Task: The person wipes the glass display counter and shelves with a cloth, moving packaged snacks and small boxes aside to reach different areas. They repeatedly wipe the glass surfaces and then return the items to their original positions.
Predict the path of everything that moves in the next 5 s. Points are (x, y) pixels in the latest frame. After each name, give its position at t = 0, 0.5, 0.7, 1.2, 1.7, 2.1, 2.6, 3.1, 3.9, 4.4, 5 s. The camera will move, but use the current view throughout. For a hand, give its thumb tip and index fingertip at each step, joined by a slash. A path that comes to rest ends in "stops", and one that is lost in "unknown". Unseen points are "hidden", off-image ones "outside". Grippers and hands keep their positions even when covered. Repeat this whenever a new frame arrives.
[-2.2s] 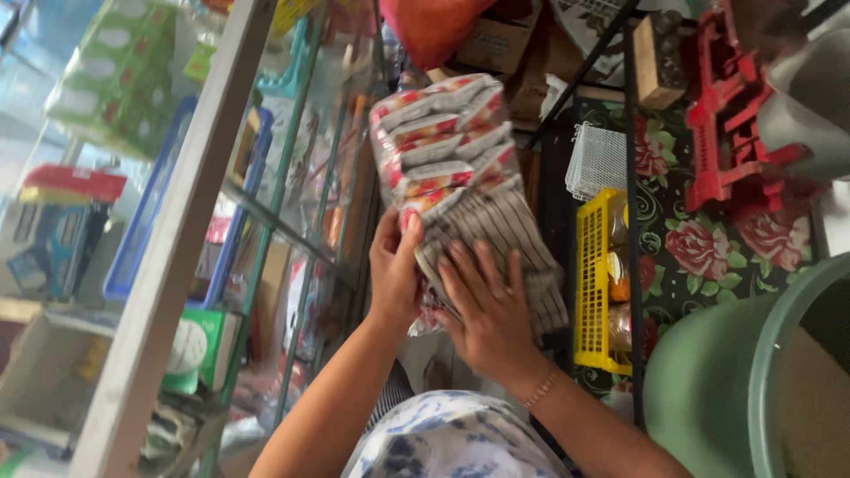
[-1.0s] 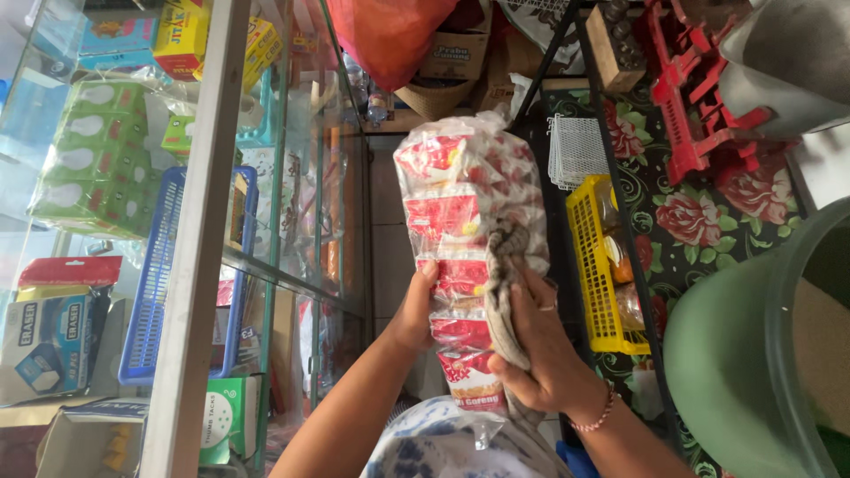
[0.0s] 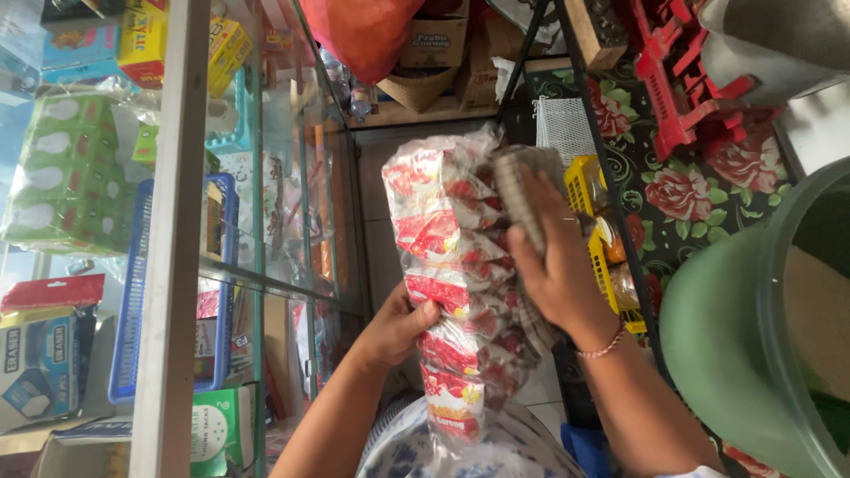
plastic-wrapped bundle of red and white snack packets: (458, 272) (440, 243) (445, 240) (480, 272) (433, 246) (479, 218) (484, 18) (325, 13) outside outside outside
grey checked cloth: (529, 212) (468, 288) (483, 278) (473, 273) (481, 277) (594, 250) (502, 177) (489, 144) outside outside outside
left hand: (431, 310)/(460, 279) (382, 248)/(431, 232) (384, 235)/(430, 217) (439, 279)/(460, 253) (377, 239)/(410, 220) (406, 198)/(460, 183) (417, 36)/outside (163, 19)/outside outside outside outside
right hand: (506, 233)/(504, 174) (445, 367)/(429, 320) (455, 368)/(448, 312) (439, 347)/(420, 301) (468, 338)/(465, 286) (518, 302)/(539, 261) (526, 100)/(589, 50) (459, 42)/(444, 45) outside outside outside

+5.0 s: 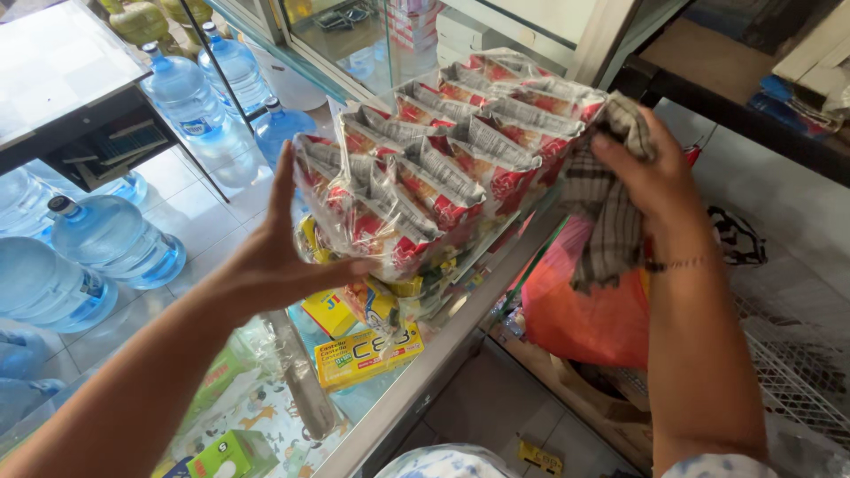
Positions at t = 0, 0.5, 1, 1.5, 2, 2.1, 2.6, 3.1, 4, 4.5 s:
plastic-wrapped bundle of red and white snack packets: (445, 159) (452, 139) (470, 152) (470, 152) (470, 152) (470, 152) hidden hidden hidden hidden
grey checked cloth: (608, 193) (600, 198) (508, 272) (424, 413) outside outside outside outside outside hidden
left hand: (360, 271)/(284, 144) (380, 235)/(298, 124) (375, 299)/(359, 217) (367, 436)/(371, 347) outside outside outside outside unknown
right hand: (599, 140)/(610, 109) (600, 148)/(608, 127) (486, 283)/(490, 256) (405, 451)/(403, 423) outside outside outside outside outside unknown

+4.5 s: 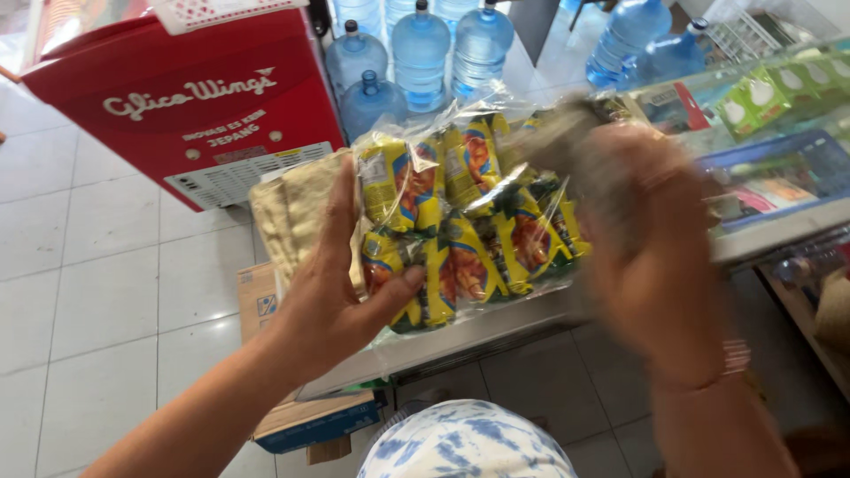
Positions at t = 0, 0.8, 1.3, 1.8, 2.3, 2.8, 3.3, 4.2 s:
grey checked cloth: (578, 166) (547, 159) (552, 148) (596, 172) (783, 190) outside (729, 160) (783, 153)
plastic-wrapped bundle of yellow and green snack packets: (491, 212) (525, 220) (539, 217) (538, 217) (537, 210) (561, 191) (555, 211) (540, 229)
left hand: (413, 278)/(338, 159) (450, 249)/(420, 145) (478, 243)/(463, 154) (495, 238)/(477, 136) (464, 253)/(513, 175) (588, 234)/(610, 161) (553, 167)/(572, 164) (551, 183)/(525, 140)
right hand: (590, 210)/(611, 145) (563, 204)/(544, 173) (556, 205)/(523, 162) (581, 236)/(557, 186) (786, 167)/(788, 176) outside (725, 185)/(718, 159) (754, 195)/(771, 157)

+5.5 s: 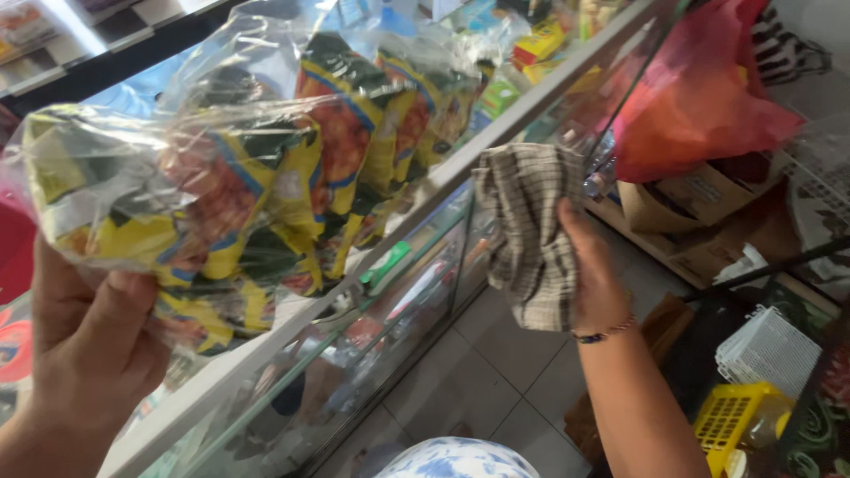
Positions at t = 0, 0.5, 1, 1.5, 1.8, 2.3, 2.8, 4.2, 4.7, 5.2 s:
grey checked cloth: (531, 232) (539, 207) (553, 174) (608, 105) outside outside outside (633, 23) (543, 10) (430, 108)
plastic-wrapped bundle of yellow and green snack packets: (279, 173) (341, 121) (386, 15) outside outside outside outside outside hidden hidden
left hand: (135, 276)/(119, 193) (223, 141)/(221, 97) outside outside outside outside outside (577, 56)/(568, 8) (535, 195)/(535, 145) (518, 294)/(515, 252)
right hand: (566, 205)/(523, 193) (559, 185)/(532, 173) (576, 149)/(550, 144) (665, 52)/(624, 47) outside outside outside (618, 66)/(611, 29) (507, 42)/(489, 4) (406, 159)/(372, 121)

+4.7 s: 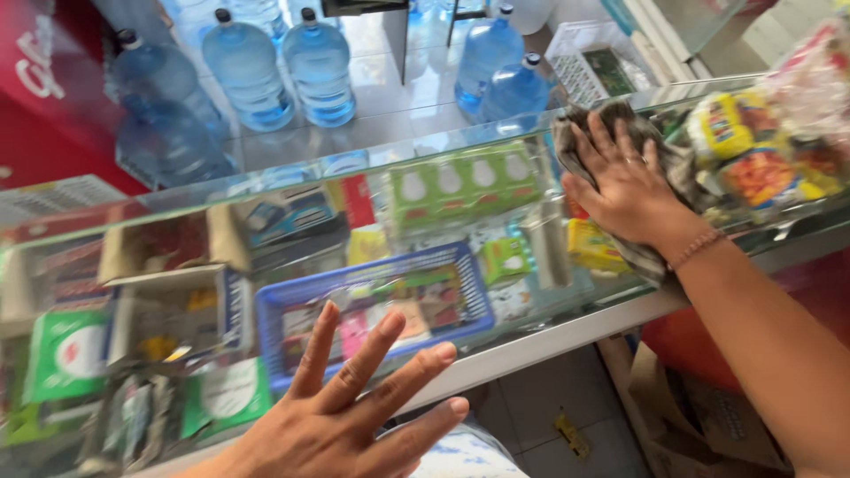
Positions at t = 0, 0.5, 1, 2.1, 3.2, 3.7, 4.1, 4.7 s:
grey checked cloth: (627, 173) (403, 230) (356, 268) (144, 284) (268, 326) (81, 326) outside outside
left hand: (429, 455)/(458, 406) outside outside outside outside outside outside outside
right hand: (563, 184)/(571, 124) (341, 272)/(332, 201) (319, 326)/(306, 258) (47, 346)/(87, 250) (204, 307)/(245, 253) (1, 326)/(40, 253) outside outside

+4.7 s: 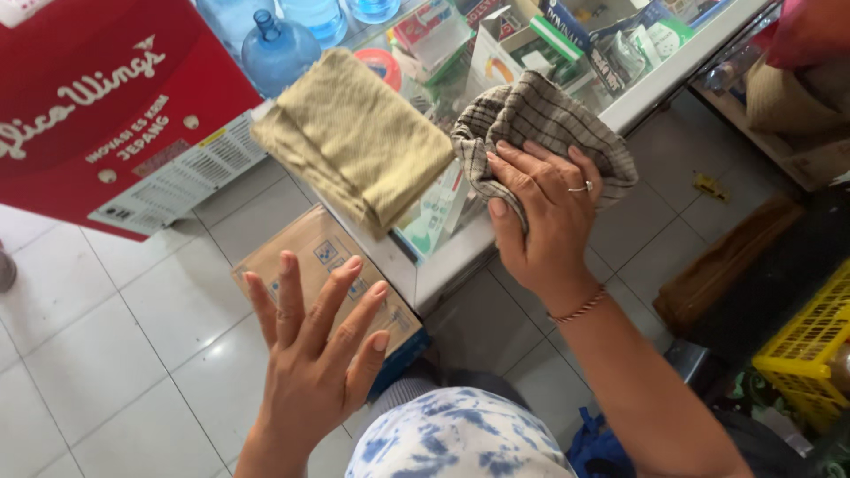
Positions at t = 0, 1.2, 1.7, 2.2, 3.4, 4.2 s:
grey checked cloth: (545, 146) (455, 229) (447, 245) (458, 263) (437, 202) (345, 166)
left hand: (383, 332)/(380, 290) (351, 470)/(346, 428) outside/(207, 441) (211, 457)/(205, 423) outside/(1, 269) (152, 105)/(170, 77)
right hand: (494, 188)/(489, 157) (395, 279)/(390, 246) (391, 274)/(382, 250) (431, 271)/(412, 243) (405, 202)/(403, 173) (335, 174)/(347, 146)

